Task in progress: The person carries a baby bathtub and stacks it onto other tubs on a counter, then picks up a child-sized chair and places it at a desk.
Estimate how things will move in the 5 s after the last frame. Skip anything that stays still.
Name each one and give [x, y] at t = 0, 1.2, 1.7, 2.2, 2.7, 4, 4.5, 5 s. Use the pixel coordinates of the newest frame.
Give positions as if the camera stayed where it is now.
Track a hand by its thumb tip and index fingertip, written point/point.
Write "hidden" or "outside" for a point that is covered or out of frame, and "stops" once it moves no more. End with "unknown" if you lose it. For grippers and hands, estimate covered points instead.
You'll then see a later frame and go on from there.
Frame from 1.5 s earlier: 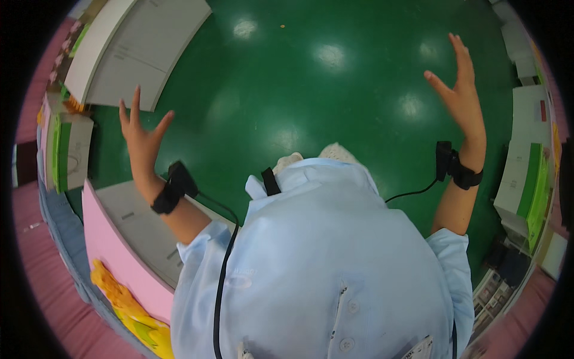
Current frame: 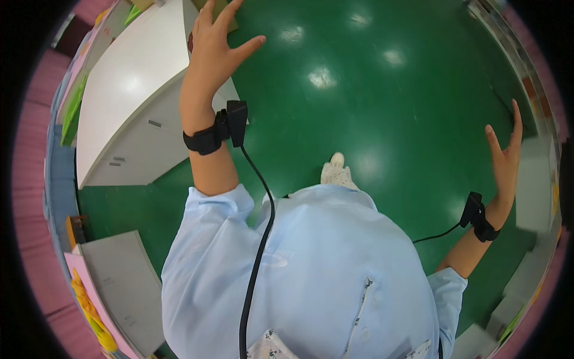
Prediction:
left hand: [258, 41]/outside outside outside outside outside outside outside outside
right hand: [490, 123]/[511, 100] outside outside outside outside outside outside outside

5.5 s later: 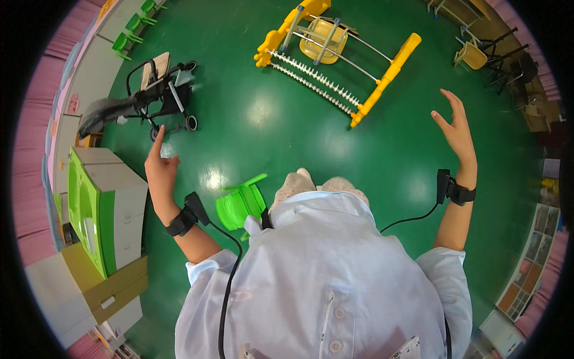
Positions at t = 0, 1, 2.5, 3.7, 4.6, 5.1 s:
wooden school chair with blue caps: [323, 40] [323, 40] [318, 41] [318, 47] [317, 55] [316, 58]
left hand: [172, 160]/[164, 127] [198, 23]/[203, 14] [290, 42]/[293, 36] [275, 52]/[279, 55] [270, 62]/[264, 65] [267, 68]/[265, 70]
right hand: [436, 114]/[443, 92] [349, 29]/[354, 24] [325, 72]/[331, 73] [318, 57]/[318, 61] [302, 78]/[309, 88] [321, 78]/[325, 82]

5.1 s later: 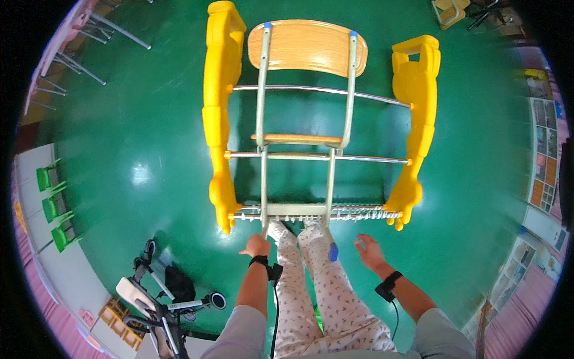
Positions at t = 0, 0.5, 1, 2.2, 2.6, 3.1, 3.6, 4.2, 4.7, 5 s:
wooden school chair with blue caps: [299, 141] [290, 141] [303, 140] [324, 133] [354, 144] [344, 201] [324, 181] [333, 189] [321, 195] [322, 192]
left hand: [259, 240]/[256, 238] [261, 251]/[259, 249] [269, 242]/[267, 246] [261, 241]/[265, 248] [272, 271]/[278, 277] [292, 286]/[293, 288] [273, 263]/[274, 267] [274, 256]/[270, 256] [283, 272]/[281, 271] [288, 279]/[287, 274]
right hand: [362, 245]/[365, 239] [357, 231]/[361, 224] [323, 243]/[330, 240] [363, 249]/[364, 255] [384, 277]/[388, 278] [367, 284]/[365, 289] [340, 272]/[338, 275] [335, 268]/[332, 267] [344, 275]/[343, 274] [346, 277]/[345, 272]

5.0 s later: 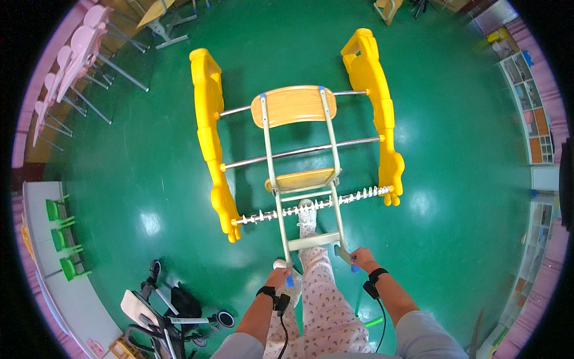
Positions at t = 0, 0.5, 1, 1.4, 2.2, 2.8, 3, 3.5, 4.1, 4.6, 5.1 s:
wooden school chair with blue caps: [303, 180] [300, 185] [303, 181] [307, 172] [307, 199] [303, 234] [320, 236] [401, 247] [480, 246] [511, 201] [518, 128]
left hand: [288, 273]/[288, 270] [287, 277]/[284, 271] [276, 145]/[268, 140] [272, 152]/[267, 155] [277, 219]/[273, 215] [270, 266]/[266, 256] [278, 271]/[273, 258] [366, 255]/[362, 250] [475, 225]/[473, 222] [508, 178]/[507, 176] [511, 113]/[509, 111]
right hand: [350, 261]/[348, 257] [344, 272]/[345, 267] [338, 275]/[339, 269] [338, 239]/[344, 223] [349, 195]/[352, 196] [350, 254]/[353, 254] [362, 264]/[364, 263] [429, 258]/[426, 259] [484, 265]/[481, 270] [516, 220]/[515, 226] [521, 149]/[522, 152]

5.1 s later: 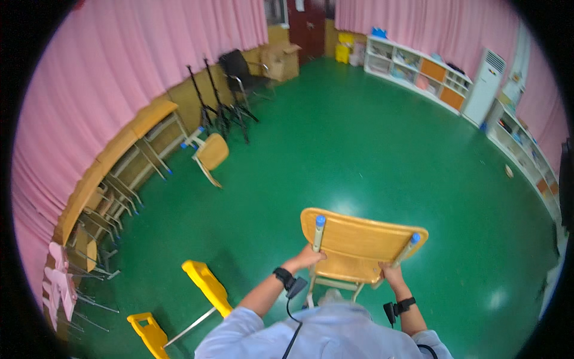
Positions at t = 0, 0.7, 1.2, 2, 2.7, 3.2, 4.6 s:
wooden school chair with blue caps: [354, 257] [228, 202] [179, 169] [141, 168] [138, 172] [129, 165] [133, 169]
left hand: [325, 259]/[322, 259] [208, 216]/[206, 215] [168, 184]/[165, 184] [137, 182]/[136, 181] [135, 184]/[134, 185] [124, 179]/[128, 183] [127, 182]/[129, 184]
right hand: [379, 269]/[381, 273] [246, 187]/[245, 185] [196, 160]/[196, 160] [155, 162]/[155, 163] [153, 170]/[154, 170] [141, 152]/[144, 158] [143, 162]/[145, 163]

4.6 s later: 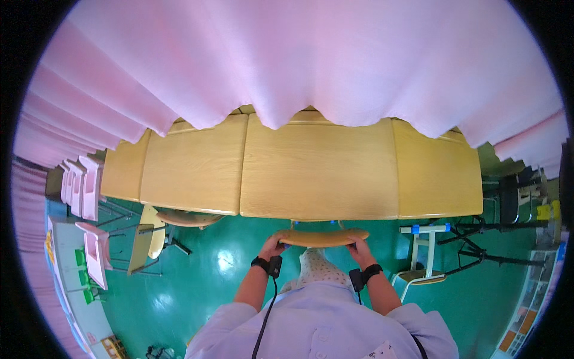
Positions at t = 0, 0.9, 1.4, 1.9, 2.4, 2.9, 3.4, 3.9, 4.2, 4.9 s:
wooden school chair with blue caps: [318, 232] [273, 218] stops
wooden school chair with yellow seat: [152, 235] [152, 235] [152, 235] [149, 233] [145, 229] [135, 215] [127, 200] [121, 198] stops
left hand: [285, 237]/[288, 233] [177, 287]/[181, 281] [152, 282]/[155, 279] [142, 265]/[151, 266] [140, 256]/[142, 255] [125, 233]/[127, 234] [123, 208]/[125, 205] [123, 201]/[127, 202] [125, 199]/[127, 201] [172, 227]/[174, 229]
right hand: [350, 235]/[351, 232] [331, 210]/[327, 213] [191, 246]/[188, 235] [162, 234]/[159, 228] [164, 247]/[167, 244] [155, 238]/[156, 235] [140, 211]/[138, 196] [141, 211]/[145, 202] [160, 264]/[166, 268] [169, 341]/[173, 345]

